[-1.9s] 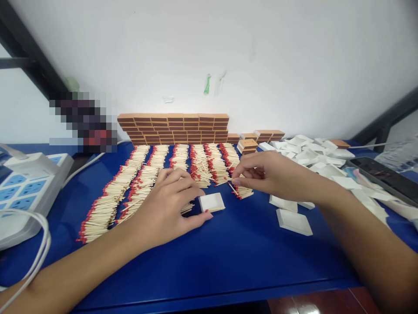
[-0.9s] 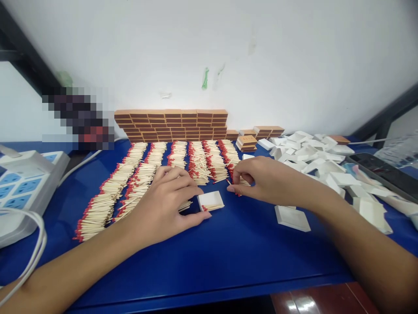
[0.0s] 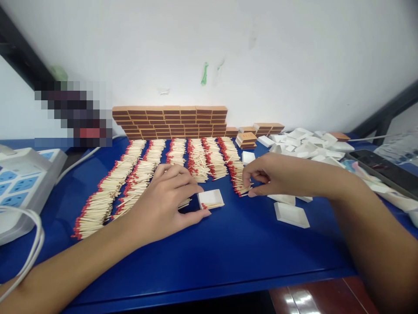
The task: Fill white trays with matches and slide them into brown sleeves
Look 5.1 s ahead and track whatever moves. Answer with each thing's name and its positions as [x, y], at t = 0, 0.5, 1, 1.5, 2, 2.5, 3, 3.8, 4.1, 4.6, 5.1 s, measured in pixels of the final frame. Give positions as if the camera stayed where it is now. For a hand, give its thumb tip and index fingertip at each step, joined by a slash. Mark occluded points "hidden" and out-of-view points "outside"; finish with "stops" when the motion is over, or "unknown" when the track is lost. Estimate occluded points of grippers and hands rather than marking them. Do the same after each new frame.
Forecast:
white matchbox tray: [211, 200] [211, 200] [211, 200] [211, 200] [214, 204] stops
red-tipped match: hidden hidden hidden hidden [246, 200] [245, 200] [214, 208] hidden hidden hidden hidden
red-tipped match: hidden hidden hidden hidden hidden hidden hidden [245, 197] [217, 210] hidden hidden
left hand: [209, 209]/[204, 196] [208, 209]/[204, 196] [208, 210]/[204, 196] [209, 210]/[204, 197] [211, 213]/[207, 199] [213, 215]/[208, 200] [214, 217]/[207, 202] stops
right hand: [250, 193]/[252, 195] [253, 196]/[258, 199] [252, 197]/[256, 200] [253, 198]/[255, 201] [248, 202]/[254, 201] [246, 200]/[254, 200] [219, 206]/[223, 207] [246, 197]/[252, 200] [226, 203]/[229, 203] [245, 192]/[246, 191] [249, 197]/[255, 200]

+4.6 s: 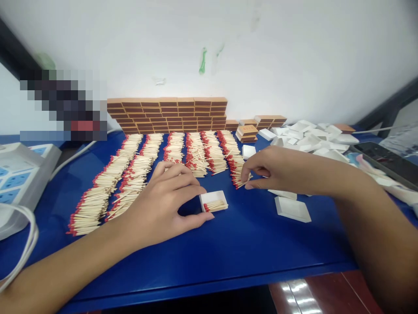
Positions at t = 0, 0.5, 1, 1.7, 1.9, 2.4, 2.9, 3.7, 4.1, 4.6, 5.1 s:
red-tipped match: hidden [245, 191] [244, 194] [243, 193] [243, 193] [215, 201] hidden hidden hidden hidden hidden
red-tipped match: hidden hidden hidden hidden hidden hidden hidden [240, 189] [213, 198] hidden hidden
right hand: [245, 187]/[246, 186] [248, 192]/[254, 194] [243, 194]/[249, 195] [245, 194]/[248, 193] [244, 193]/[248, 193] [222, 199]/[223, 198] [246, 186]/[246, 188] [244, 189]/[246, 190] [226, 193]/[224, 196] [243, 184]/[250, 184] [244, 184]/[249, 186]

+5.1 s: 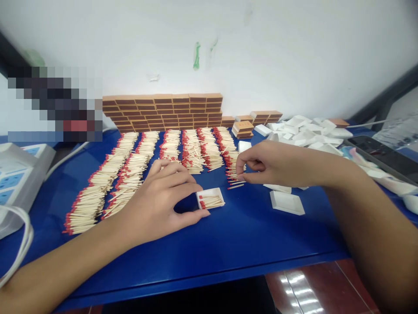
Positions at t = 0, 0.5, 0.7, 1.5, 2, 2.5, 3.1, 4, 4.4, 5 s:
red-tipped match: [236, 183] [225, 185] [224, 182] [209, 197] hidden hidden hidden hidden hidden hidden
red-tipped match: [236, 187] [236, 187] [236, 187] [239, 195] [241, 201] [208, 200] hidden hidden hidden hidden
right hand: [239, 179]/[244, 181] [231, 189]/[240, 191] [229, 189]/[240, 191] [219, 195]/[218, 199] [246, 200]/[251, 201] [211, 206]/[210, 203] [224, 181]/[229, 180] [223, 193]/[229, 193] [220, 194]/[223, 193] [221, 196]/[229, 195]

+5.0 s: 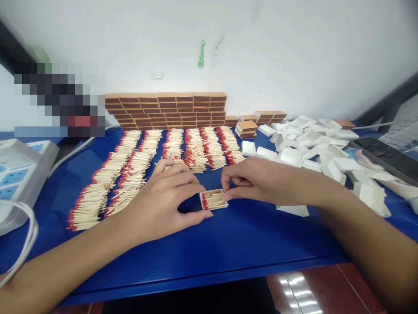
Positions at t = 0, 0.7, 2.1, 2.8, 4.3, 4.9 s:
red-tipped match: hidden [241, 181] [214, 200] [213, 197] hidden hidden
right hand: [224, 195]/[233, 195] [244, 183]/[252, 181] [225, 204]/[233, 205] [222, 198]/[224, 202] [245, 176]/[247, 177] [240, 180]/[247, 183]

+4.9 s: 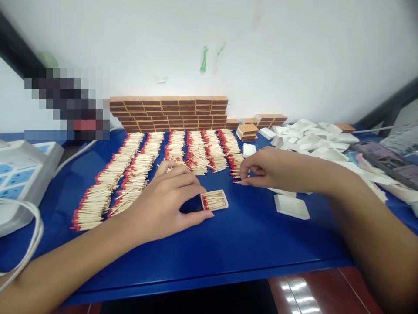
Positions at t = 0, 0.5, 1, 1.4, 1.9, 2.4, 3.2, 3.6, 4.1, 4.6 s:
red-tipped match: [239, 182] [241, 181] [242, 185] [239, 185] [220, 194] hidden hidden hidden hidden hidden
red-tipped match: hidden hidden hidden hidden hidden [239, 188] [213, 201] hidden hidden hidden
red-tipped match: hidden hidden hidden hidden hidden hidden hidden [238, 177] [224, 185] [214, 199]
right hand: [242, 182]/[249, 186] [247, 182]/[254, 184] [249, 181]/[255, 184] [241, 187]/[249, 187] [233, 192]/[237, 195] [243, 188]/[250, 190] [221, 197]/[224, 198] [245, 177]/[245, 179] [228, 186]/[232, 188] [244, 170]/[244, 174]

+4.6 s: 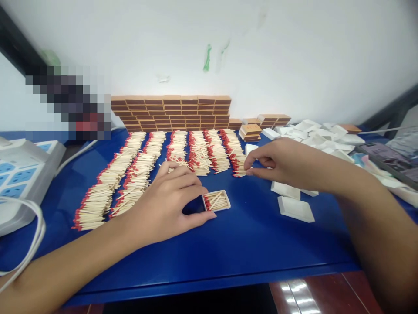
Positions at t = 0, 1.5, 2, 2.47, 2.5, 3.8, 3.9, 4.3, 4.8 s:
red-tipped match: [242, 174] [216, 200] [215, 196] hidden hidden hidden hidden hidden hidden
red-tipped match: hidden hidden hidden hidden hidden [237, 185] [235, 184] [219, 196] hidden
right hand: [247, 171]/[246, 175] [226, 197]/[227, 197] [224, 197]/[225, 199] [237, 174]/[241, 178] [242, 173]/[245, 176] [247, 186]/[253, 189] [246, 187]/[250, 189] [229, 198]/[230, 197] [222, 202]/[226, 203]

